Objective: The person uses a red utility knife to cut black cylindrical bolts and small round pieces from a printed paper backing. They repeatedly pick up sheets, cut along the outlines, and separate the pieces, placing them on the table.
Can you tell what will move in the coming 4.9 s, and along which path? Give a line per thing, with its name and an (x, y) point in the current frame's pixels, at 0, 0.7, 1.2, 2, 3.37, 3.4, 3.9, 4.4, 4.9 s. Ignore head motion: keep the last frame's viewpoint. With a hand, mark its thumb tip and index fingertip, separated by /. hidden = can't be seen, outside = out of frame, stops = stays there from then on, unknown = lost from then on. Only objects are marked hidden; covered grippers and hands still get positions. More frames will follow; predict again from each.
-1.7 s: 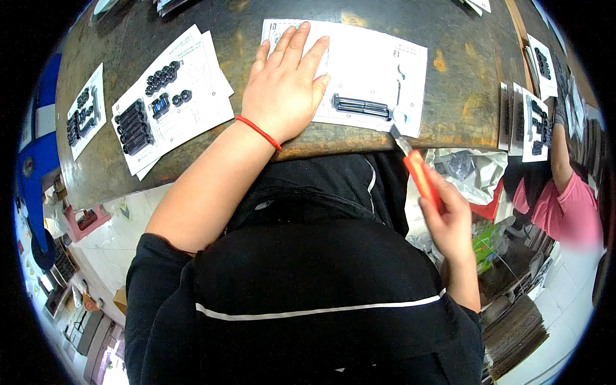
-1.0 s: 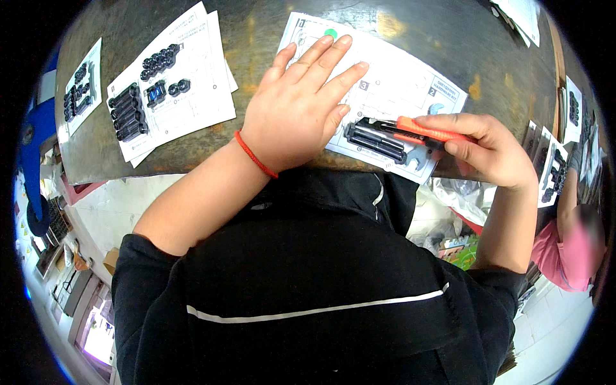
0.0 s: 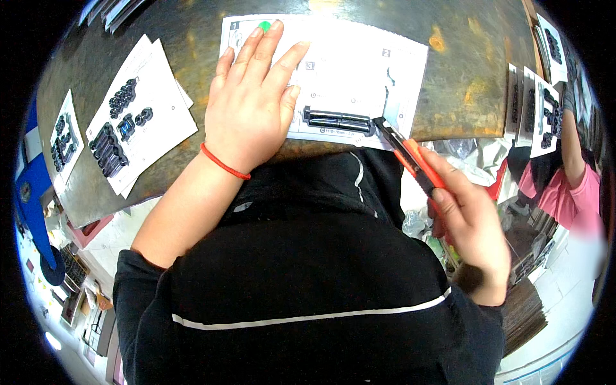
red utility knife: (420, 166) (376, 165) (372, 127) (433, 119) (455, 64) stops
printed card with green sticker: (325, 82) (324, 50) (323, 43) (323, 45) (334, 47) (335, 47) (342, 43) (325, 49) (325, 49)
pair of long black bolts: (339, 121) (379, 57) (378, 57) (378, 57) outside outside outside (253, 46) (191, 180)
small silver wrench: (391, 104) (391, 14) stops
left hand: (287, 85)/(306, 43) (305, 104)/(314, 55) (322, 105)/(326, 59) (328, 99)/(324, 57) outside/(341, 9) outside/(341, 9) outside (281, 49)/(281, 59) (198, 188)/(200, 173)
right hand: (435, 194)/(424, 152) (384, 194)/(388, 155) (377, 156)/(384, 116) (432, 152)/(444, 118) (350, 84)/(383, 50) (351, 82)/(383, 48) (332, 57)/(339, 60) (343, 60)/(348, 40) (229, 169)/(207, 156)

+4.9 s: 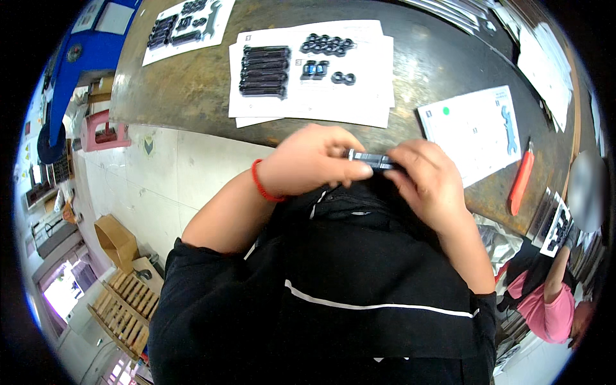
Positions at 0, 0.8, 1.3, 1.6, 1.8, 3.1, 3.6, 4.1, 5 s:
red utility knife: (522, 178) (522, 178) (522, 178) (527, 164) (522, 164) (469, 206) (494, 211) (497, 179) (504, 203)
printed card with green sticker: (472, 135) (472, 135) (472, 135) (472, 135) (474, 130) (466, 101) (476, 149) stops
pair of long black bolts: (373, 161) (325, 99) stops
small silver wrench: (508, 130) (508, 130) (508, 130) (508, 130) (508, 130) (488, 154) (513, 157) stops
left hand: (361, 170)/(357, 159) (297, 124)/(299, 116) (291, 120)/(295, 115) (383, 171)/(392, 160) (453, 209)/(474, 183) (485, 118)/(500, 104) (489, 151)/(502, 121) (478, 142)/(491, 116) (477, 142)/(491, 116)
right hand: (393, 173)/(394, 153) (351, 116)/(356, 99) (397, 120)/(409, 99) (516, 165)/(537, 162) (511, 171)/(528, 168) (472, 209)/(477, 187) (484, 226)/(495, 207) (484, 192)/(500, 174) (494, 218)/(505, 197)

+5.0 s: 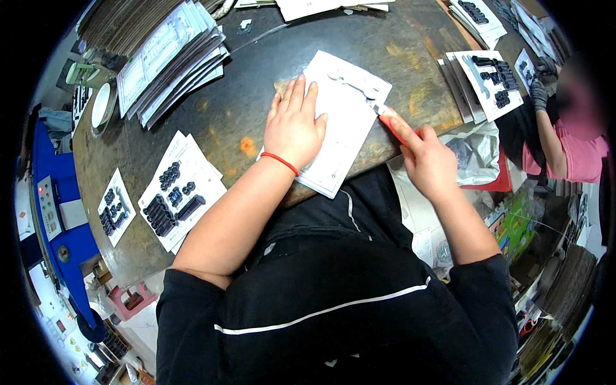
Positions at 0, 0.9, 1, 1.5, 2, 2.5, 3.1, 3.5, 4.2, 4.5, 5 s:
red utility knife: (397, 130) (405, 139) (407, 142) (415, 118) (432, 96) (400, 82) stops
printed card with green sticker: (327, 123) (331, 124) (332, 124) (334, 124) (333, 125) (321, 133) (319, 142) (319, 143) (315, 141) (331, 137) (331, 137)
small silver wrench: (353, 86) (353, 86) (353, 86) (353, 86) (353, 86) (359, 112) (369, 120) (338, 68) (221, 14) (247, 29) (290, 59)
clear plastic film scrap: hidden hidden hidden hidden hidden hidden (370, 122) (340, 67) (227, 16) (380, 133) (481, 157)
right hand: (406, 149)/(395, 124) (414, 160)/(407, 130) (416, 162)/(408, 133) (429, 137)/(411, 119) (439, 113)/(426, 84) (400, 121)/(402, 107) (362, 135)/(396, 101) (359, 135)/(368, 111) (360, 134)/(367, 115) (358, 164)/(368, 135) (483, 155)/(484, 154)

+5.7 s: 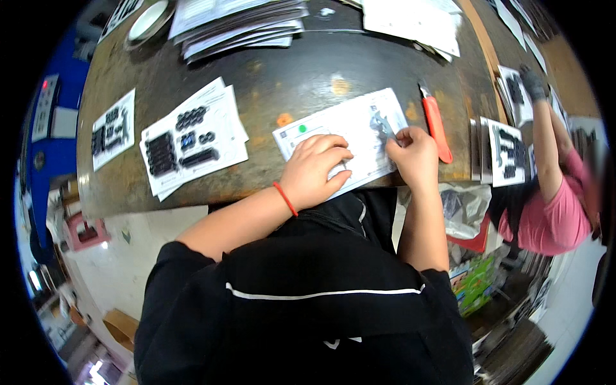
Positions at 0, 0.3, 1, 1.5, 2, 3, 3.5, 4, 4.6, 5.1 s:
printed card with green sticker: (342, 142) (345, 144) (345, 144) (345, 144) (345, 144) (367, 142) outside (241, 0) stops
pair of long black bolts: (199, 158) (199, 158) (199, 158) (199, 158) (199, 158) (199, 158) (199, 158) (199, 158) (201, 180) (162, 184)
small silver wrench: (383, 125) (321, 145) (261, 167) (255, 169) (229, 134) (225, 137) (225, 137) (225, 137) (230, 184) (178, 210)
white card with bolts and nuts: (193, 138) (193, 138) (193, 138) (193, 138) (193, 138) (193, 138) (193, 138) (190, 143) (205, 155) (184, 165)
white card with printed outlines: (239, 117) (239, 117) (239, 117) (239, 117) (239, 117) (239, 117) (239, 117) (239, 117) (239, 117) (219, 138)
left hand: (348, 173)/(350, 158) (333, 149)/(340, 153) (275, 183)/(280, 188) (272, 187)/(280, 185) (271, 184)/(288, 165) (291, 203)/(301, 160) (188, 180)/(177, 134) (175, 198)/(165, 182) (236, 208)/(248, 208) (159, 220)/(168, 219)
right hand: (391, 144)/(401, 141) (328, 165)/(336, 156) (279, 168)/(271, 157) (278, 160)/(266, 154) (247, 112)/(243, 108) (415, 149)/(431, 135) outside (257, 87)/(246, 75) (269, 143)/(263, 127) (239, 142)/(234, 130)

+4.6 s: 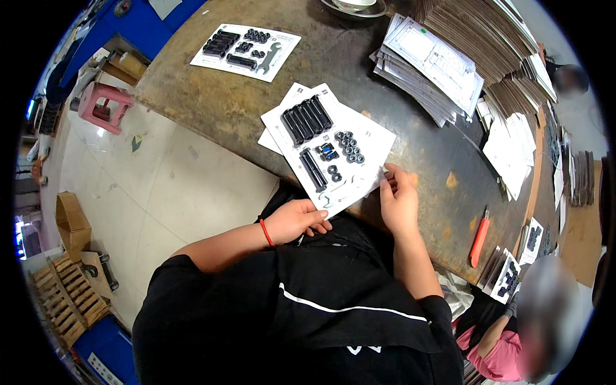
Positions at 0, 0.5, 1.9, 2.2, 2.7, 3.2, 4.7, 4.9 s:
pair of long black bolts: (313, 169) (254, 139) (265, 120) (253, 83) (247, 36) (243, 43) outside outside
small silver wrench: (339, 193) (257, 175) (241, 150) (217, 102) (216, 35) (214, 42) outside outside
white card with bolts and nuts: (327, 151) (283, 137) (285, 133) (269, 100) (251, 55) (246, 61) (260, 7) (260, 7)
white card with printed outlines: (279, 125) (349, 148) (327, 165) (327, 165) (327, 165) (327, 165) (327, 165) (317, 163)
white card with bolts and nuts: (245, 52) (245, 52) (245, 52) (245, 52) (245, 60) (244, 66) (242, 29) hidden
left hand: (324, 213)/(328, 218) (224, 168)/(233, 173) (237, 156)/(244, 147) (212, 109)/(219, 106) (212, 40)/(214, 43) (209, 49)/(208, 52) (232, 41)/(235, 39) (274, 141)/(276, 104)
right hand: (384, 182)/(387, 167) (371, 167)/(371, 154) (344, 113)/(336, 106) (333, 104)/(329, 96) (292, 75)/(297, 71) (287, 78)/(289, 78) (303, 52)/(300, 48) (384, 150)/(392, 131)

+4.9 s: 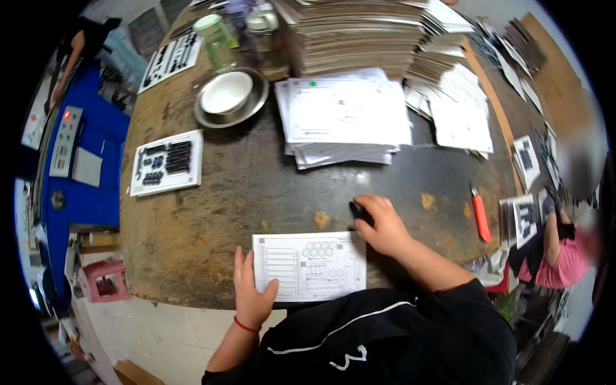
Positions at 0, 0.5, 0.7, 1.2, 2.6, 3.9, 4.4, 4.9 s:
red utility knife: (480, 215) (480, 215) (480, 215) (477, 207) (467, 173) stops
white card with printed outlines: (309, 267) (379, 199) (410, 140) (426, 169) stops
stack of hardware cards: (520, 221) (520, 221) (520, 221) (520, 221) (510, 221) (425, 252) (326, 263) (194, 249)
left hand: (266, 279)/(245, 251) (343, 198)/(341, 183) (394, 150)/(378, 130) (466, 230)/(478, 213) (507, 222)/(500, 226) (391, 260)/(386, 255) (268, 260)/(282, 259) (152, 245)/(163, 245)
right hand: (354, 227)/(350, 204) (450, 237)/(465, 217) (497, 242)/(509, 230) (468, 226)/(477, 213) (531, 209)/(518, 214) (471, 248)/(462, 247) (401, 278)/(377, 254) (256, 267)/(234, 244)

